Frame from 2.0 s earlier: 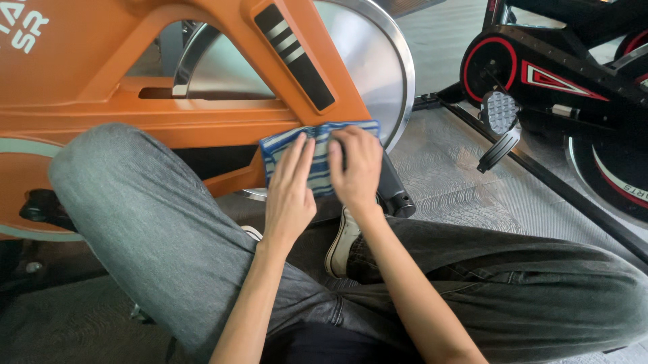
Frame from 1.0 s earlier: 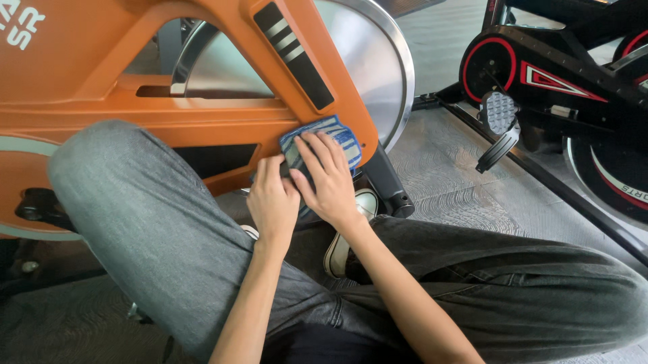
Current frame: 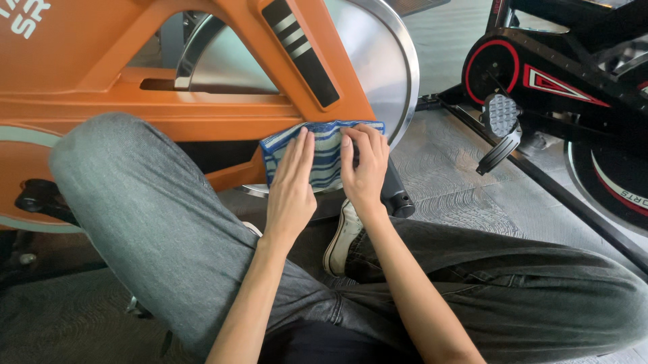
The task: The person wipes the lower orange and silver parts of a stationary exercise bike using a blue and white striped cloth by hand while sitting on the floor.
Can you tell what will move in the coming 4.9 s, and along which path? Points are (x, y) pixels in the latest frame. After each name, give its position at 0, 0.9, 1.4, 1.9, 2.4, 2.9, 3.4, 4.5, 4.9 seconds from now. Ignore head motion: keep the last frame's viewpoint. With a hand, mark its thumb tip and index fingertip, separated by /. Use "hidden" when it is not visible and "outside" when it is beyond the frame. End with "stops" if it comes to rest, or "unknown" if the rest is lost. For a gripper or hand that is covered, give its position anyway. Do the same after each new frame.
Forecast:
left hand: (300, 178)/(311, 132) (287, 178)/(293, 149) (299, 180)/(308, 132) (302, 183)/(307, 132) (287, 179)/(288, 153) (330, 171)/(294, 138) (330, 169)/(316, 131) (302, 174)/(308, 164) (301, 176)/(306, 165)
right hand: (343, 138)/(340, 129) (309, 158)/(317, 133) (341, 144)/(342, 131) (342, 138)/(340, 131) (304, 163)/(308, 132) (313, 168)/(327, 137) (336, 146)/(347, 129) (336, 130)/(324, 157) (336, 130)/(318, 158)

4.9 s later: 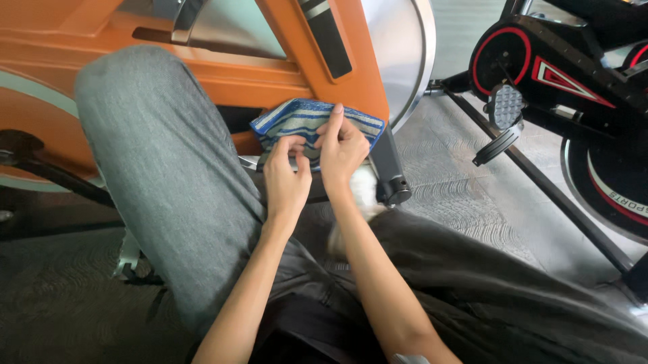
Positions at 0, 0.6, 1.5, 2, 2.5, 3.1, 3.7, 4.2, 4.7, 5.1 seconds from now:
blue and white striped cloth: (312, 131) (312, 131) (338, 128) (326, 132) (320, 129) (317, 130) (321, 130) (325, 139) (338, 138) (324, 141)
left hand: (299, 152)/(305, 141) (294, 150)/(299, 133) (321, 133)/(331, 121) (320, 114)/(324, 126) (312, 102)/(318, 124) (298, 89)/(304, 119) (296, 87)/(309, 111) (226, 68)/(273, 88) (237, 71)/(284, 93) (240, 75)/(285, 95)
right hand: (341, 105)/(319, 134) (335, 105)/(316, 135) (381, 100)/(347, 121) (352, 104)/(330, 121) (349, 105)/(324, 122) (329, 106)/(307, 124) (358, 104)/(322, 124) (369, 104)/(328, 124) (395, 104)/(344, 117) (385, 106)/(333, 126)

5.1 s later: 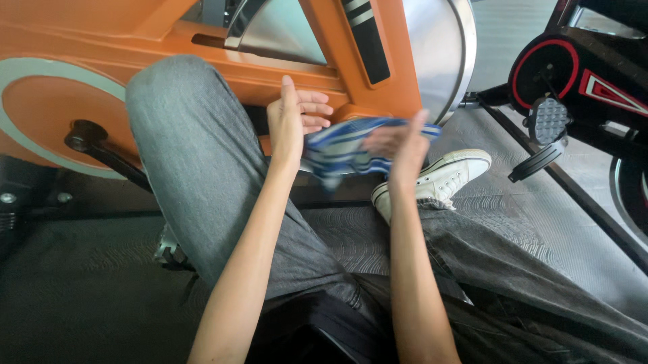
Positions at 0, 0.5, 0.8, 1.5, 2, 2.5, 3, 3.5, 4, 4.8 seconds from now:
blue and white striped cloth: (359, 146) (381, 151) (348, 157) (385, 149) (380, 154) (377, 153) (378, 152) (374, 158) (371, 156) (346, 157)
left hand: (287, 80)/(326, 100) (291, 81)/(329, 103) (289, 81)/(329, 103) (297, 83)/(333, 107) (297, 84)/(334, 108) (302, 85)/(337, 110) (300, 86)/(337, 111) (300, 86)/(336, 110) (311, 90)/(339, 117) (307, 89)/(335, 106)
right hand: (423, 115)/(369, 132) (426, 115)/(381, 128) (381, 117)/(344, 136) (428, 111)/(384, 123) (424, 115)/(383, 131) (421, 113)/(377, 128) (426, 117)/(388, 132) (418, 116)/(378, 134) (418, 117)/(379, 132) (381, 120)/(341, 137)

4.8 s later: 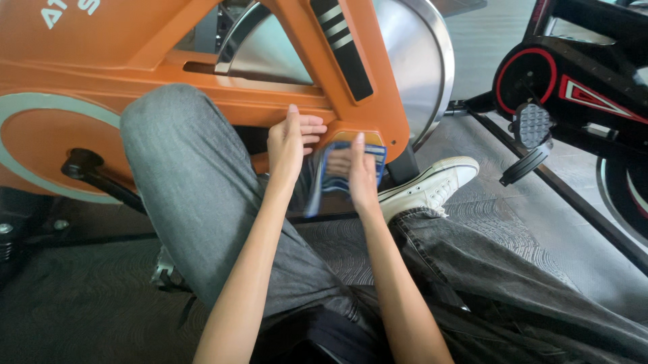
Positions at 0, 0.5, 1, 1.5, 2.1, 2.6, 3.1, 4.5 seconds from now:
blue and white striped cloth: (336, 170) (338, 170) (344, 171) (339, 170) (355, 169) (352, 169) (351, 171) (339, 165)
right hand: (367, 133)/(330, 150) (367, 134)/(331, 152) (376, 134)/(339, 154) (376, 133)/(339, 153) (384, 132)/(352, 154) (385, 131)/(350, 154) (382, 131)/(350, 152) (372, 130)/(338, 143)

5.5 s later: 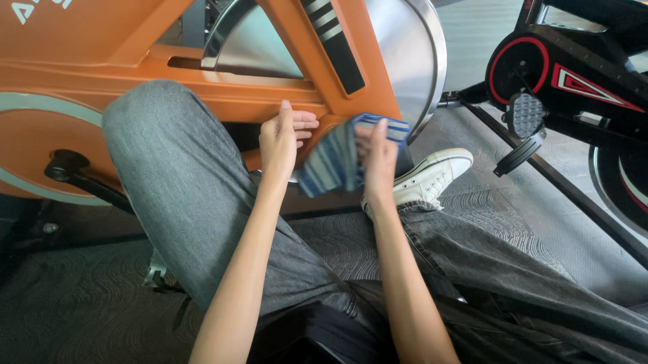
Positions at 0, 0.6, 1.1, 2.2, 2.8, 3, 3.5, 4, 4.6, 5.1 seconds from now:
blue and white striped cloth: (344, 152) (341, 152) (343, 148) (339, 155) (331, 161) (361, 164) (351, 167) (348, 143) (359, 206) (384, 178)
left hand: (287, 103)/(315, 118) (287, 104)/(316, 119) (287, 104)/(315, 118) (288, 104)/(316, 119) (287, 105)/(315, 119) (288, 104)/(316, 118) (288, 104)/(316, 119) (330, 123)/(323, 121) (345, 157)/(358, 136) (347, 173)/(343, 168)
right hand: (381, 120)/(349, 129) (369, 123)/(342, 132) (377, 121)/(345, 126) (377, 118)/(341, 132) (365, 125)/(332, 140) (393, 124)/(359, 145) (387, 126)/(344, 150) (390, 124)/(353, 117) (368, 163)/(358, 154) (411, 142)/(415, 139)

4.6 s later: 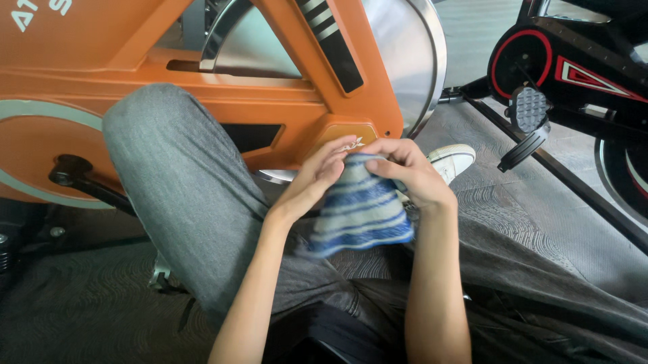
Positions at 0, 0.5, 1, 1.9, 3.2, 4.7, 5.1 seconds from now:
blue and white striped cloth: (359, 205) (384, 177) (341, 186) (335, 194) (333, 152) (348, 133) (336, 143)
left hand: (344, 157)/(357, 136) (347, 172)/(343, 168) (339, 161)/(338, 157) (356, 170)/(348, 154) (319, 144)/(304, 119) (308, 145)/(312, 134) (297, 140)/(298, 128)
right hand: (367, 162)/(357, 153) (410, 139)/(415, 137) (359, 166)/(351, 157) (348, 167)/(349, 167) (340, 133)/(329, 133) (364, 128)/(347, 133) (335, 107)/(324, 141)

